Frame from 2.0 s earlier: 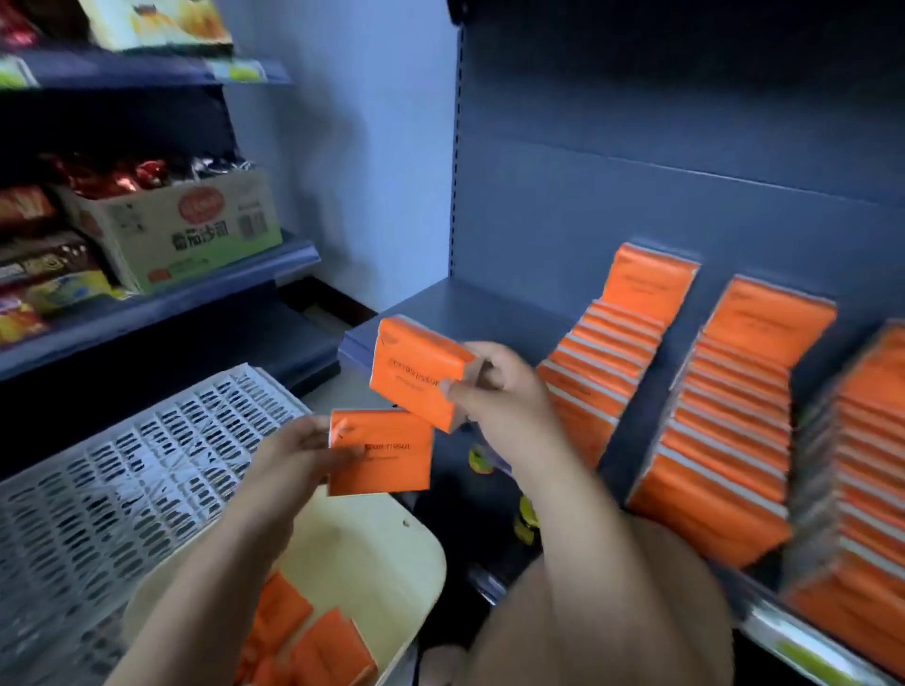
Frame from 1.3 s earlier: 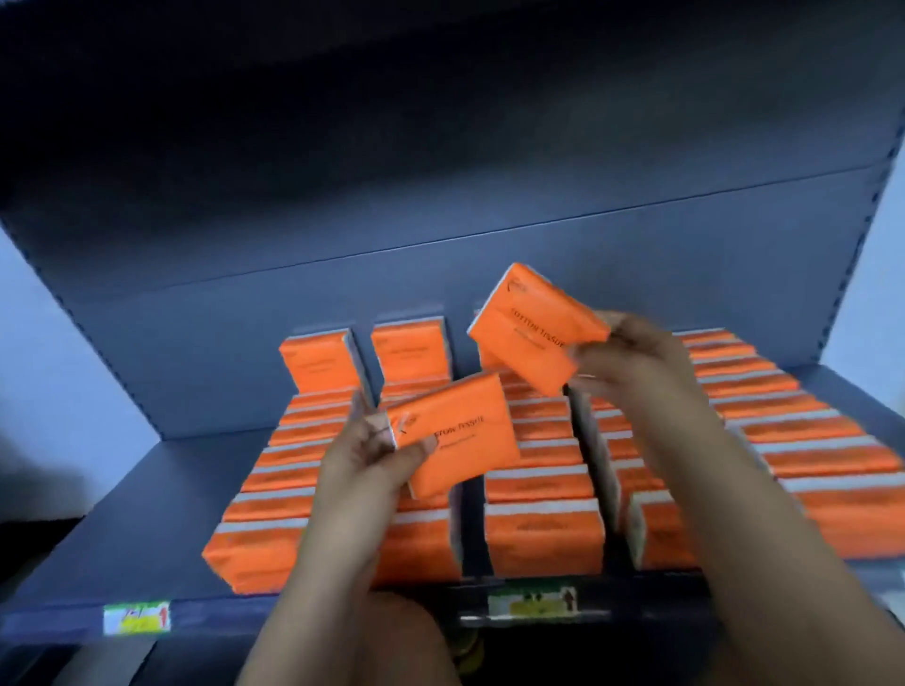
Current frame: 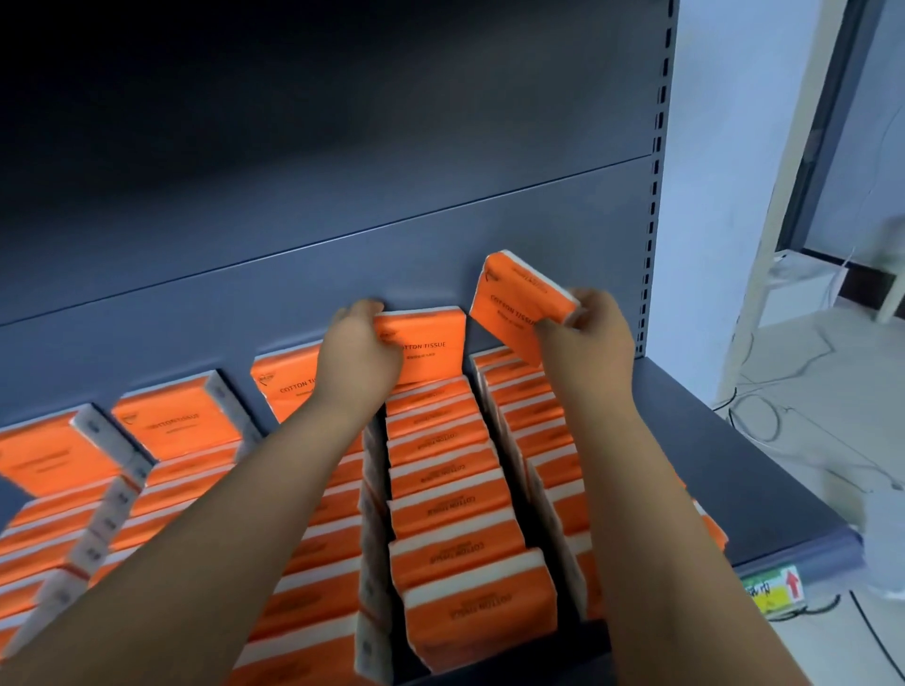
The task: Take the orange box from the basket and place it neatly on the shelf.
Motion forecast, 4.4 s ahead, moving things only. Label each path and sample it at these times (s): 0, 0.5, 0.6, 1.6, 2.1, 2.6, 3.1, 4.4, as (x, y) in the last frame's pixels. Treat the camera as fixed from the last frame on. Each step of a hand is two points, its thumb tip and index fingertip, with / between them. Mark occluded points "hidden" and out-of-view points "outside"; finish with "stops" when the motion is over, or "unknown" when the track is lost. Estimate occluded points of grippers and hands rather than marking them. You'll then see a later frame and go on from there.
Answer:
orange tissue pack: (420, 348) (415, 352) (418, 349) (424, 349) (426, 346) (429, 347) (430, 347) (397, 338)
orange tissue pack: (520, 304) (513, 319) (505, 322) (508, 327) (508, 326) (508, 326) (507, 326) (488, 330)
left hand: (377, 347)/(382, 309) (381, 355)/(402, 318) (379, 351)/(406, 313) (389, 354)/(416, 313) (385, 348)/(408, 319) (394, 351)/(410, 318) (395, 357)/(410, 322) (292, 414)/(254, 366)
right hand: (557, 324)/(559, 301) (558, 299)/(544, 268) (555, 297)/(541, 269) (568, 320)/(548, 280) (560, 324)/(547, 280) (559, 329)/(548, 278) (551, 334)/(542, 281) (346, 375)/(373, 348)

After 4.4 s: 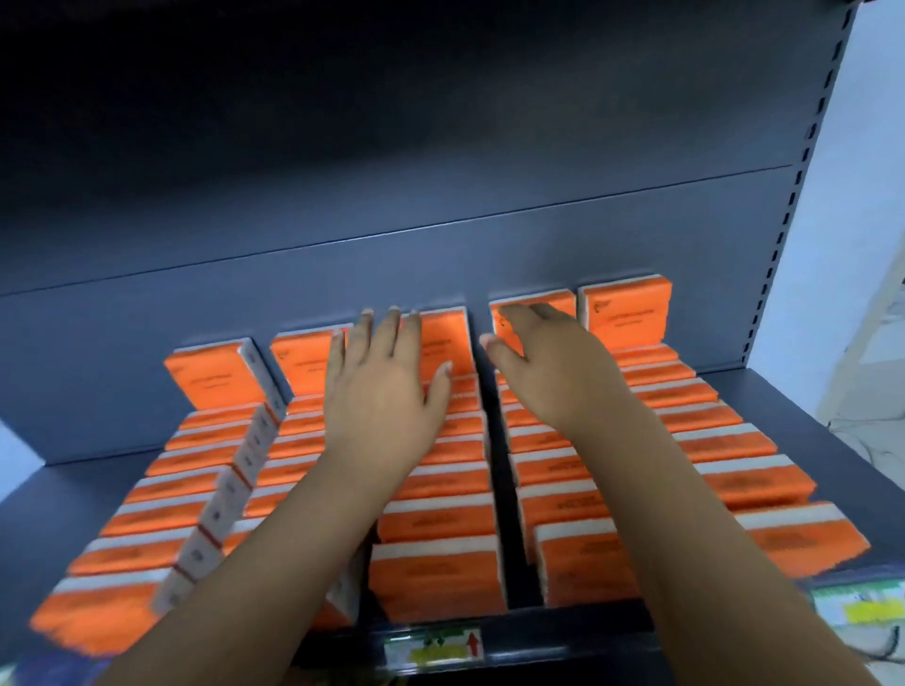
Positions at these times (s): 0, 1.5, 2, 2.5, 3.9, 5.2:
orange tissue pack: hidden hidden hidden outside outside (352, 427)
orange tissue pack: hidden outside outside outside outside (436, 329)
left hand: (443, 364)/(407, 320) outside outside outside outside (321, 430)/(332, 401)
right hand: (490, 337)/(506, 319) outside outside outside outside (461, 379)/(456, 355)

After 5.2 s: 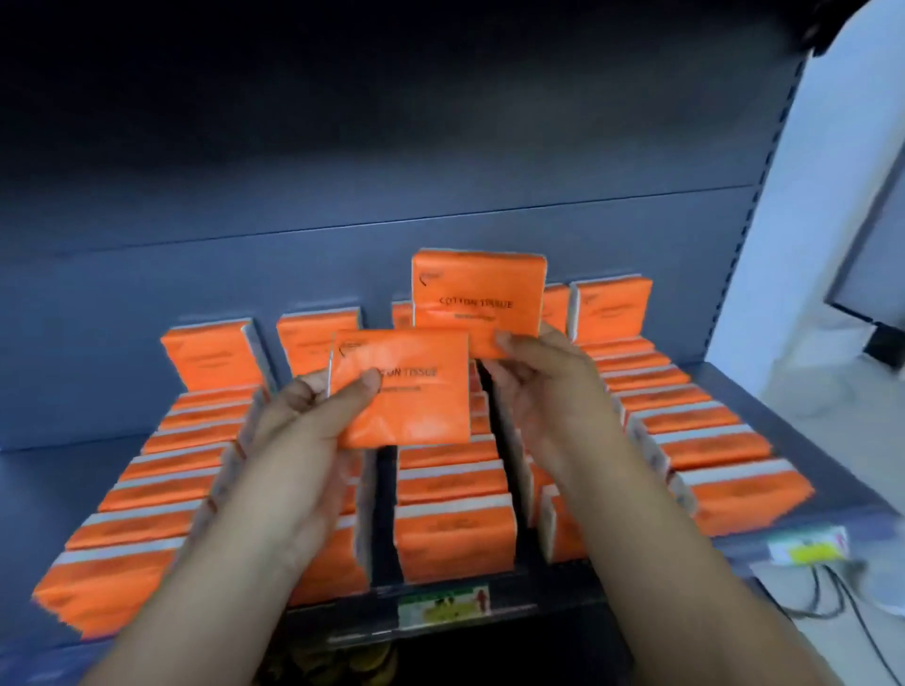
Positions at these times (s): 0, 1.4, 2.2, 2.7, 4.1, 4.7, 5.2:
orange tissue pack: (402, 386) (527, 353) (524, 338) (527, 330) (540, 328) stops
orange tissue pack: (478, 301) (629, 321) (624, 322) (629, 317) stops
left hand: (380, 384)/(376, 365) (510, 363)/(502, 345) (504, 355)/(494, 338) (498, 348)/(484, 327) (521, 323)/(521, 320) (487, 349)/(460, 311) (229, 483)/(183, 428)
right hand: (496, 348)/(494, 326) (650, 322)/(665, 298) (642, 324)/(665, 281) (582, 314)/(565, 323) (568, 333)/(578, 322) (523, 340)/(540, 339) (253, 459)/(285, 400)

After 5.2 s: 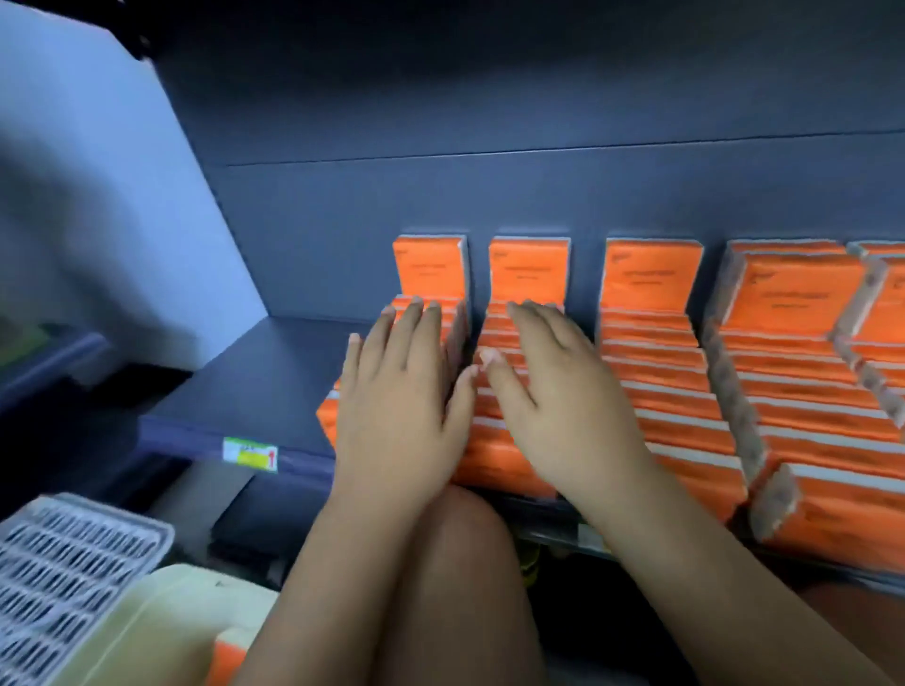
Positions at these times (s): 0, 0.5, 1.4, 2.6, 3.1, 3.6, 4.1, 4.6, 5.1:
orange tissue pack: hidden hidden outside outside outside (189, 404) (453, 278) (502, 284) (515, 282)
orange tissue pack: hidden hidden outside outside (100, 533) (355, 348) (610, 323) (634, 285) (644, 251)
left hand: (465, 369)/(429, 315) outside/(51, 650) outside outside outside (107, 407)/(129, 382) (397, 276)/(415, 256) (469, 282)/(482, 258) (496, 279)/(493, 250)
right hand: (491, 352)/(512, 308) (82, 629)/(125, 541) outside outside (144, 553)/(133, 537) (418, 347)/(401, 307) (650, 314)/(629, 306) (666, 239)/(684, 218) (692, 255)/(692, 234)

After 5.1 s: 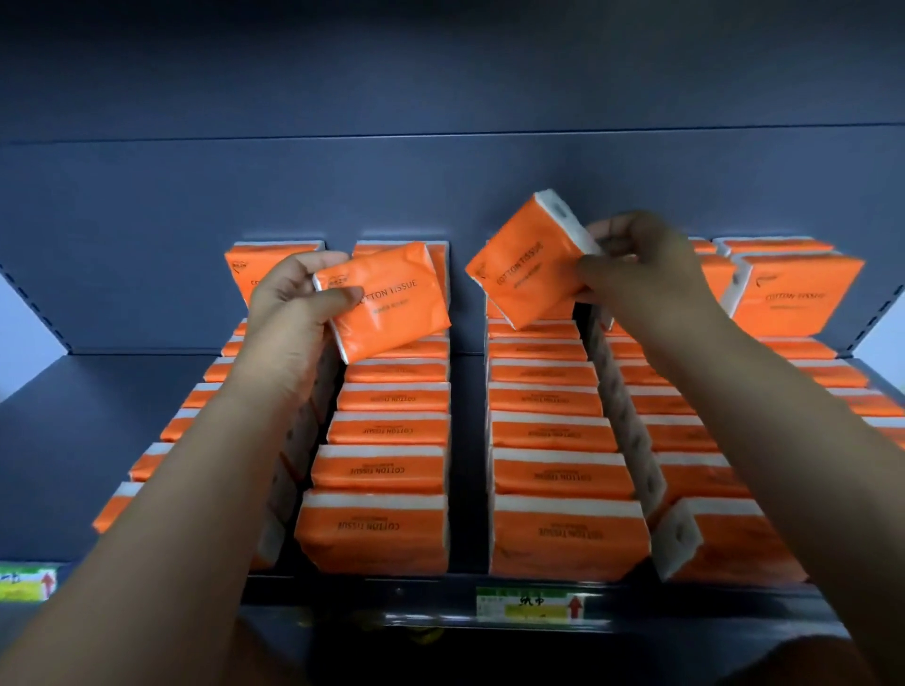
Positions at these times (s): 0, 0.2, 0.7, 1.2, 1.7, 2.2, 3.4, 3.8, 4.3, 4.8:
orange tissue pack: (530, 260) (531, 267) (521, 284) (533, 296) stops
left hand: (361, 299)/(352, 263) (365, 304)/(360, 269) (365, 307)/(366, 275) (356, 310)/(367, 278) (358, 298)/(373, 262) (362, 300)/(358, 253) (374, 281)/(350, 259) (373, 285)/(351, 252) (341, 339)/(299, 296) outside
right hand: (581, 263)/(579, 239) (575, 285)/(583, 235) (567, 305)/(566, 270) (573, 307)/(580, 251) (596, 303)/(586, 253) (595, 300)/(573, 261) (565, 310)/(556, 269) (507, 314)/(515, 269) (386, 327)/(411, 268) outside

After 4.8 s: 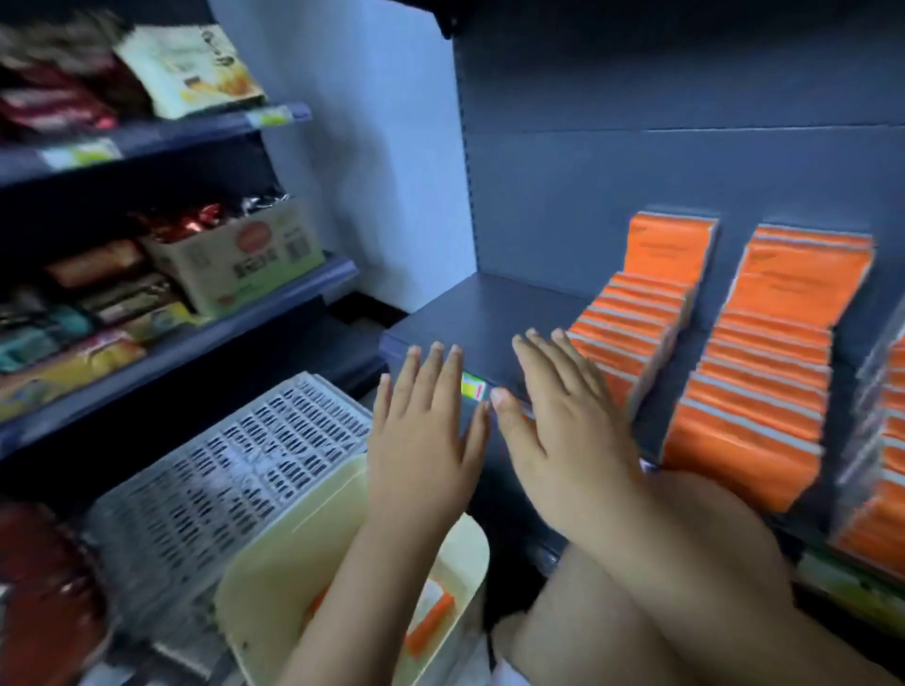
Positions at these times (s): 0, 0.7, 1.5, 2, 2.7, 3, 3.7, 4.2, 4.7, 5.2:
orange tissue pack: hidden (318, 590) (343, 609) (349, 588) (337, 532) (360, 472) (516, 308) (633, 256) (645, 259) (650, 257)
orange tissue pack: hidden (358, 551) (377, 560) (380, 542) (380, 484) (406, 418) (641, 281) (788, 252) (786, 267) (778, 275)
left hand: (479, 404)/(450, 355) (321, 585)/(301, 556) (337, 622)/(315, 616) (345, 597)/(332, 596) (311, 528)/(304, 530) (331, 468)/(327, 467) (483, 311)/(478, 288) (597, 248)/(599, 224) (618, 248)/(626, 228) (616, 241)/(604, 220)
right hand: (501, 392)/(520, 346) (363, 553)/(388, 547) (382, 575)/(402, 539) (384, 560)/(390, 551) (375, 471)/(385, 486) (395, 443)/(411, 437) (650, 313)/(663, 276) (800, 281)/(822, 251) (796, 290)/(816, 256) (787, 296)/(809, 253)

